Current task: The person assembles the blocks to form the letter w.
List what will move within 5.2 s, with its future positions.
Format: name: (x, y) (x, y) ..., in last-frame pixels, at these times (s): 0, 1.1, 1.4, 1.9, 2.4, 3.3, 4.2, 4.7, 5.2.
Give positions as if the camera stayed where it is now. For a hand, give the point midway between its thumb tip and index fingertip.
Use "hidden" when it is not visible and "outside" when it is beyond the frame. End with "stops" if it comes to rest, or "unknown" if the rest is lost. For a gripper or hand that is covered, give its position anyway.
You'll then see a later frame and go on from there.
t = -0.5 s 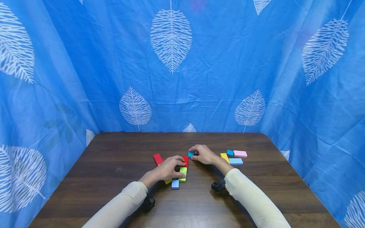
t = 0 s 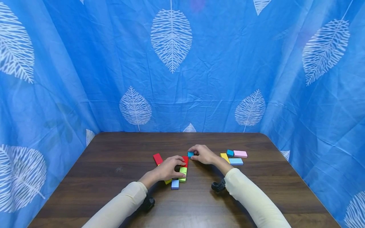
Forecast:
short yellow block: (225, 157) (225, 157) (225, 157) (225, 157) (224, 159) (210, 161) (197, 161) stops
right hand: (190, 155) (205, 153) (212, 154) (220, 158) (224, 161) (209, 163) (197, 163) stops

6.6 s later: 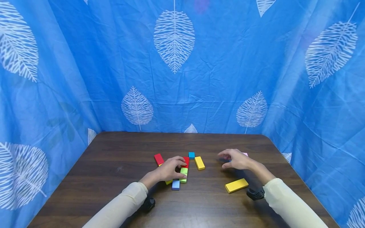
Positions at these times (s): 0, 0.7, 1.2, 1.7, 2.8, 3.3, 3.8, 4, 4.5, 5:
light blue block: hidden (234, 163) (236, 164) (227, 165) (209, 174) (206, 174) stops
right hand: (221, 162) (232, 163) (236, 167) (227, 167) (210, 176) (207, 174) (208, 178) stops

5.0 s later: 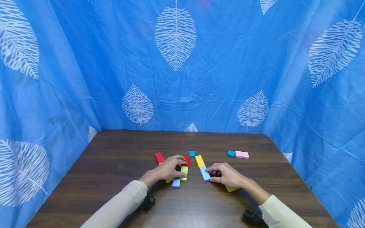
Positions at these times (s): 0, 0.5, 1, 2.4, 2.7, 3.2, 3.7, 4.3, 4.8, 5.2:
small teal square block: (231, 153) (231, 153) (231, 153) (231, 153) (229, 154) (224, 158) (218, 170) (214, 181) stops
left hand: (188, 171) (188, 171) (194, 165) (207, 169) stops
right hand: (208, 176) (209, 175) (218, 164) (231, 154) (230, 155) (225, 160) (219, 172) (215, 183) stops

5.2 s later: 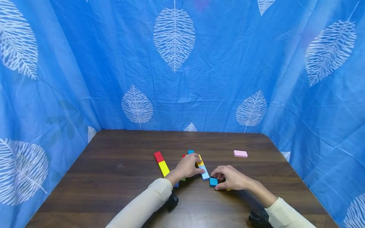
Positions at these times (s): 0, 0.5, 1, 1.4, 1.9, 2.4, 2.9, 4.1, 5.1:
long yellow block: (234, 186) (234, 186) (234, 186) (234, 186) (235, 185) (229, 182) (223, 174) stops
right hand: (214, 184) (214, 185) (215, 182) (222, 180) (232, 186) (229, 184) (223, 177) (224, 170) (223, 170)

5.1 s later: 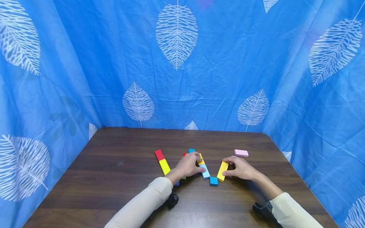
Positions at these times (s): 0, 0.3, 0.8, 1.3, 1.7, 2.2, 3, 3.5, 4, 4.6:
pink block: (241, 153) (241, 153) (241, 153) (241, 153) (241, 153) (238, 154) (229, 158) stops
right hand: (224, 169) (224, 168) (232, 155) (241, 150) (240, 155) (237, 155) (230, 159) stops

